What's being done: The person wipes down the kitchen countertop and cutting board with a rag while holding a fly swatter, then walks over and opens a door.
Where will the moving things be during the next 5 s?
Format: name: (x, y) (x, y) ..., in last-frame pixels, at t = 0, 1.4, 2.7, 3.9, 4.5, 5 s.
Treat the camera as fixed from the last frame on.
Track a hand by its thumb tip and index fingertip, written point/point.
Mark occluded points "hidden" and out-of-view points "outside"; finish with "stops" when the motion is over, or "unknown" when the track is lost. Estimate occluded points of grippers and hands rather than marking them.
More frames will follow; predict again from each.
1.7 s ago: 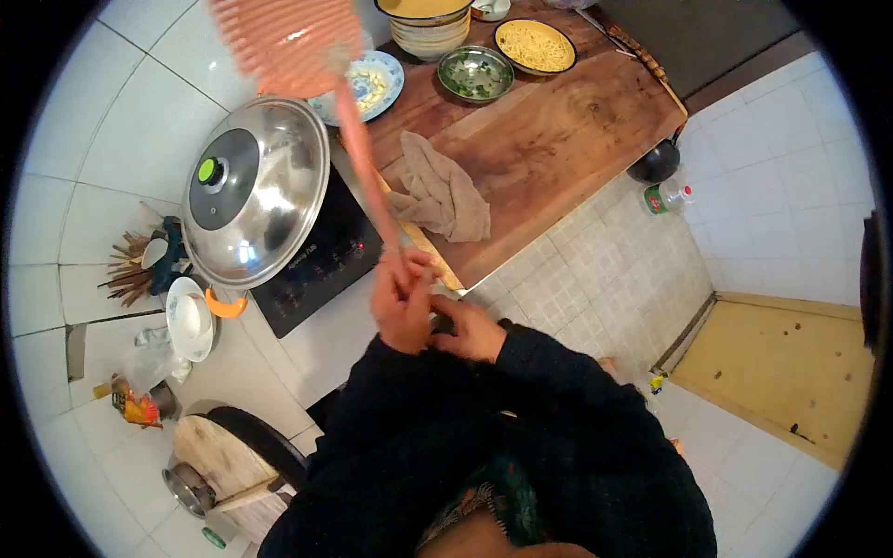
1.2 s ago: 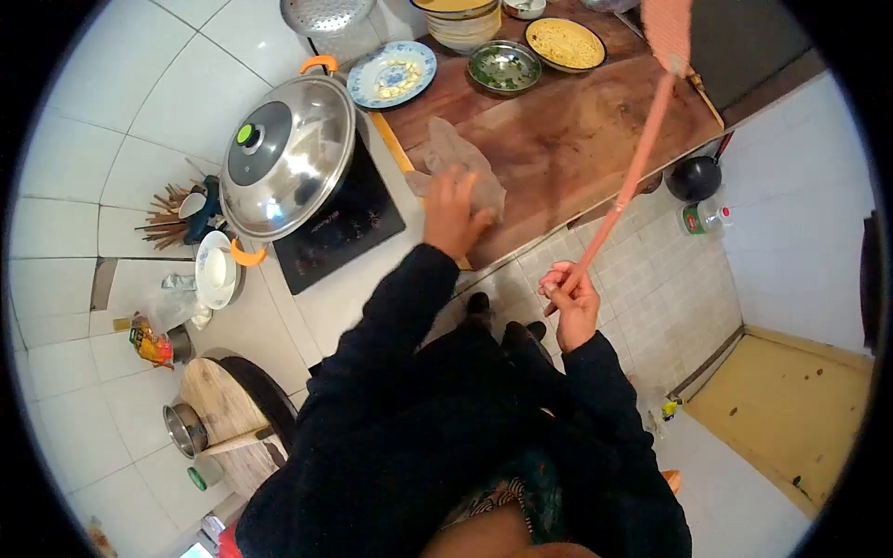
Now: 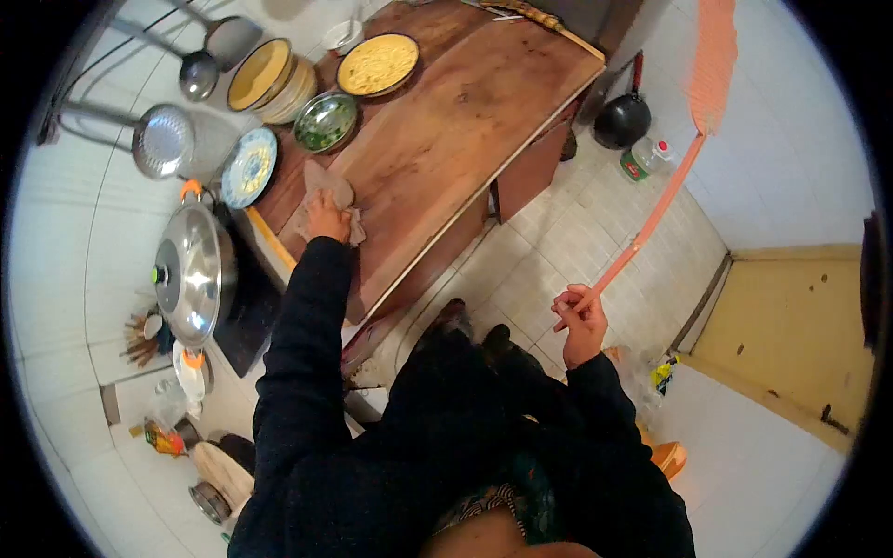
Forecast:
pink fly swatter: (691, 156) (777, 193) (822, 328) (828, 298) (789, 327) (765, 294)
brown rag: (328, 202) (326, 181) hidden hidden hidden hidden
left hand: (346, 213)/(329, 191) (349, 171)/(326, 157) (750, 274)/(760, 278) (750, 231)/(746, 226) (772, 224)/(774, 224) (809, 255)/(812, 262)
right hand: (562, 304)/(570, 288) (694, 232)/(699, 226) (775, 319)/(779, 318) (776, 273)/(782, 278) (740, 311)/(745, 317) (732, 287)/(732, 296)

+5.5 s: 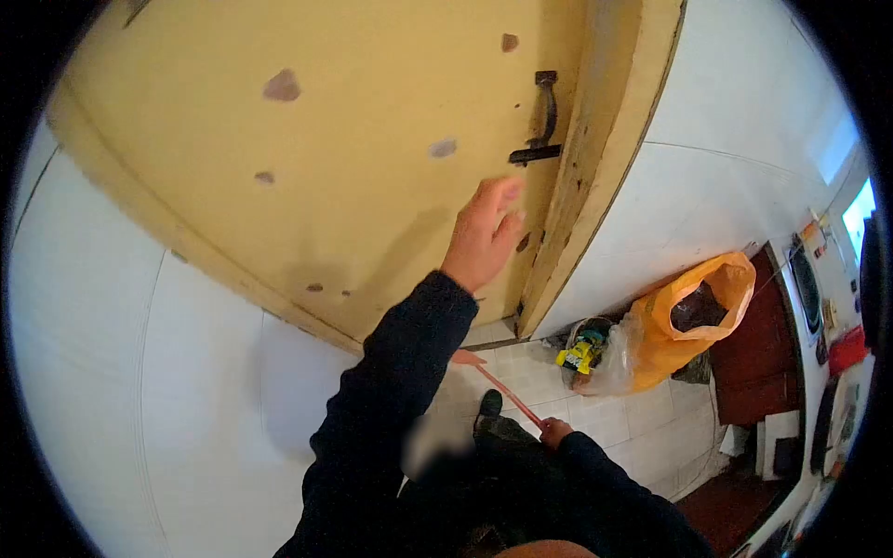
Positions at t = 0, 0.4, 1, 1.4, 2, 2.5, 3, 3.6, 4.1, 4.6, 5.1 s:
pink fly swatter: (494, 381) (522, 342) (522, 332) (520, 305) (519, 284) (514, 276) (511, 275) (504, 275) (510, 279) (511, 281) (517, 281)
yellow wooden door: (342, 139) (372, 88) (362, 71) (347, 55) (338, 45) stops
left hand: (515, 217)/(517, 186) (554, 124)/(551, 123) (518, 86)/(518, 93) (493, 68)/(494, 75) (484, 67)/(484, 74) (485, 64)/(482, 71) (487, 64)/(484, 71) (489, 63)/(484, 67) (484, 64)/(483, 73) stops
right hand: (538, 435)/(541, 425) (547, 409)/(552, 400) (541, 389)/(547, 384) (533, 350)/(536, 355) (532, 330)/(534, 331) (528, 322)/(530, 327) (525, 332)/(527, 335) (520, 334)/(523, 336) (520, 341)/(524, 340) (520, 345)/(525, 343) (528, 338)/(532, 339)

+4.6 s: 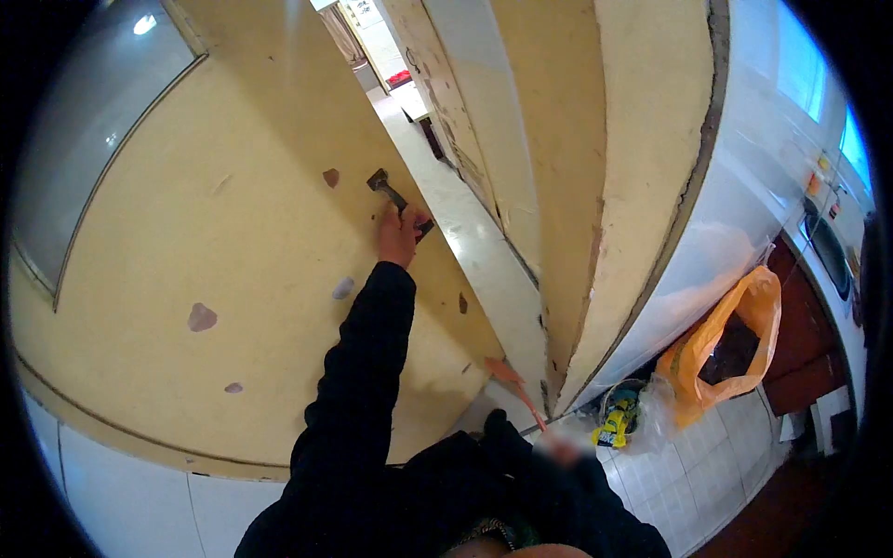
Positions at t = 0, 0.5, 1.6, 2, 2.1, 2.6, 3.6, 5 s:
pink fly swatter: (522, 391) (526, 397) (537, 431) (542, 449) (548, 458) (533, 488) (588, 527) (664, 523)
yellow wooden door: (240, 248) (237, 251) (240, 263) (258, 261) (273, 260) (304, 313) (288, 398) (404, 453)
left hand: (411, 206)/(415, 215) (413, 207)/(416, 218) (432, 223)/(434, 228) (434, 225)/(447, 234) (430, 224)/(448, 231) (466, 263)/(467, 250) (480, 354)/(471, 322) (682, 502)/(687, 498)
right hand: (544, 453)/(549, 447) (549, 453)/(554, 449) (570, 488)/(572, 481) (562, 506)/(567, 500) (560, 511)/(565, 504) (523, 544)/(530, 537) outside outside

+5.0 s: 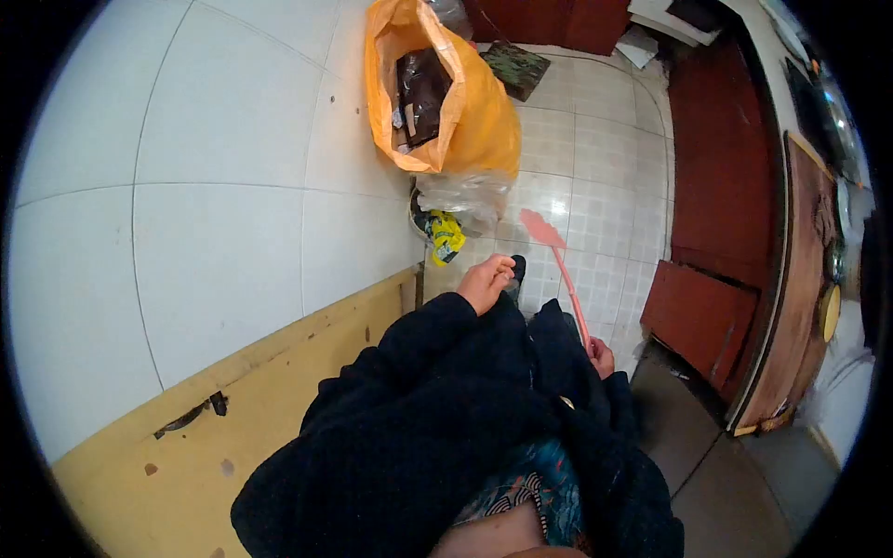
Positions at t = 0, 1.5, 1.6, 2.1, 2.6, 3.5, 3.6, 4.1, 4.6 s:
pink fly swatter: (562, 268) (587, 209) (591, 201) (583, 198) (561, 225) (536, 202) (534, 208) (517, 193) (509, 187)
left hand: (506, 275)/(510, 264) (452, 254)/(446, 248) (397, 254)/(392, 250) (367, 251)/(365, 240) (301, 314)/(297, 303) (277, 315)/(277, 305) (276, 316)/(276, 306) (251, 311)/(251, 303) (252, 312)/(252, 304)
right hand: (585, 349)/(585, 338) (648, 272)/(643, 257) (649, 270)/(643, 255) (650, 268)/(643, 250) (625, 289)/(622, 272) (609, 263)/(604, 246) (610, 263)/(605, 247) (599, 252)/(591, 233) (594, 247)/(587, 226)

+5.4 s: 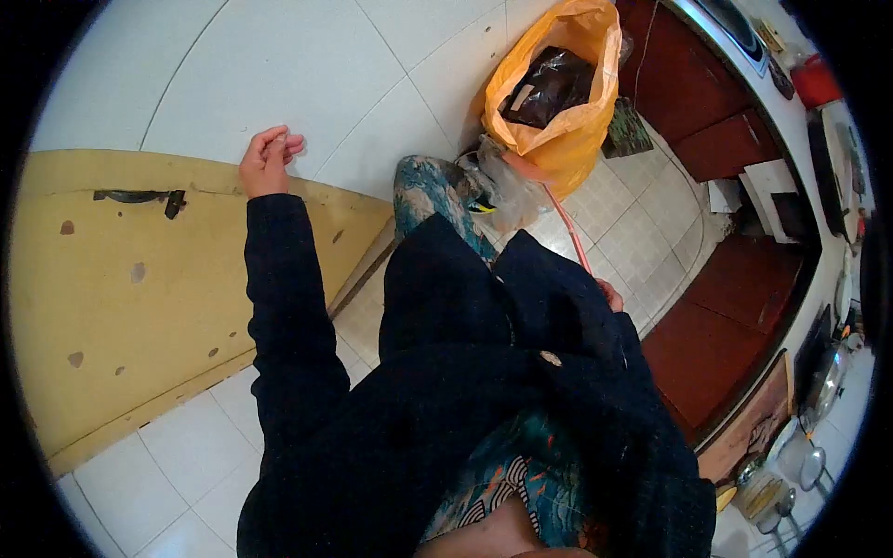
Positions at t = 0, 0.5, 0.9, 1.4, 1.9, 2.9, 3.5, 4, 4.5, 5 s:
pink fly swatter: (555, 202) (555, 218) (550, 217) (552, 219) (556, 217) (555, 216) (550, 222) (548, 220) (548, 217) (554, 213)
right hand: (589, 292)/(591, 278) (588, 305)/(587, 291) (580, 307)/(586, 287) (588, 311)/(591, 289) (589, 308)/(590, 288) (587, 304)/(589, 286) (583, 317)/(585, 296) (581, 317)/(584, 293) (584, 311)/(585, 291) (586, 301)/(589, 285)

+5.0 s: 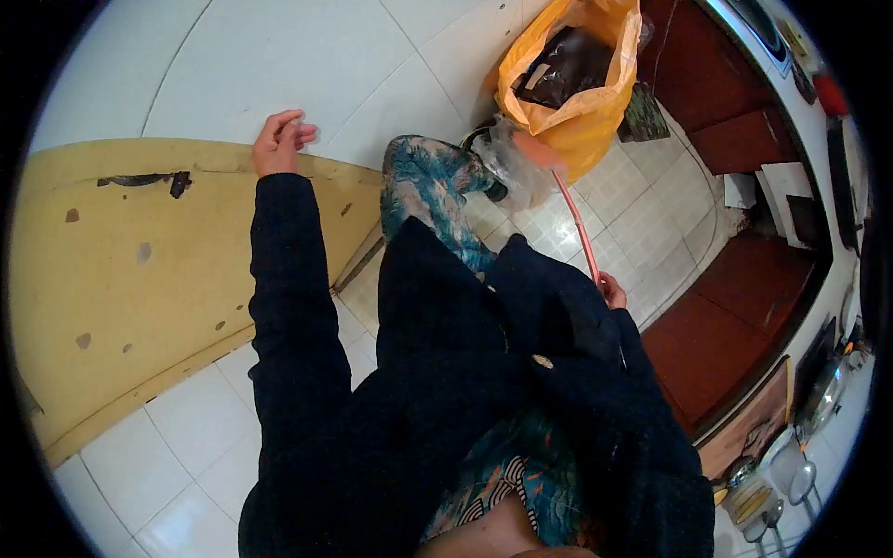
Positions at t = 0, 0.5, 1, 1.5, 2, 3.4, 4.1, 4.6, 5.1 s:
pink fly swatter: (565, 195) (562, 201) (569, 226) (551, 271) (558, 322) (608, 439) (639, 458) (637, 498) (669, 498)
left hand: (295, 122)/(300, 114) (297, 121)/(302, 112) (333, 142)/(336, 142) (448, 248)/(454, 249) (483, 281)/(486, 282) (596, 447)/(601, 456) (597, 476)/(600, 477) (628, 501)/(632, 503) (664, 502)/(666, 499)
right hand: (593, 287)/(598, 270) (586, 297)/(592, 278) (581, 302)/(584, 285) (524, 364)/(537, 356) (504, 390)/(515, 386) (544, 468)/(553, 463) (571, 493)/(586, 487) outside outside

